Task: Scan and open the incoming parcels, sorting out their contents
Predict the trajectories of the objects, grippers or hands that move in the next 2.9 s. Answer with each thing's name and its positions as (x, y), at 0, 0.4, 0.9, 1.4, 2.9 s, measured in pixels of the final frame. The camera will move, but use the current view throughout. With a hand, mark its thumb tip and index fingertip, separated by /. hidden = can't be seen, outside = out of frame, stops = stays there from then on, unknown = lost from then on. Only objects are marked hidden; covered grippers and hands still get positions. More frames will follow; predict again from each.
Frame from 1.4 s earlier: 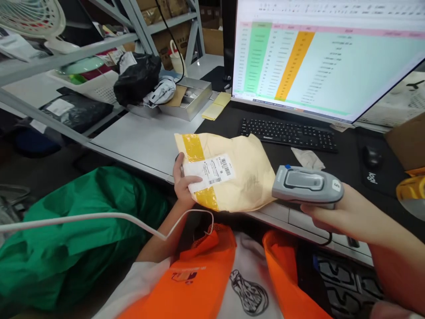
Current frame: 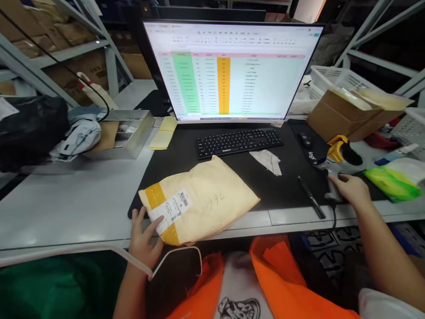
yellow padded envelope: (198, 201) (199, 200) (199, 200) (215, 184) (221, 168)
black utility knife: (311, 197) (310, 195) (308, 192) (306, 189) hidden
left hand: (162, 230)/(164, 219) (150, 231)/(156, 224) (173, 247)/(169, 242) (198, 211)/(199, 210) (266, 144)/(246, 147)
right hand: (330, 173)/(335, 177) (267, 148)/(266, 140) (285, 159)/(287, 155) (309, 197)/(310, 197) (270, 167)/(266, 149)

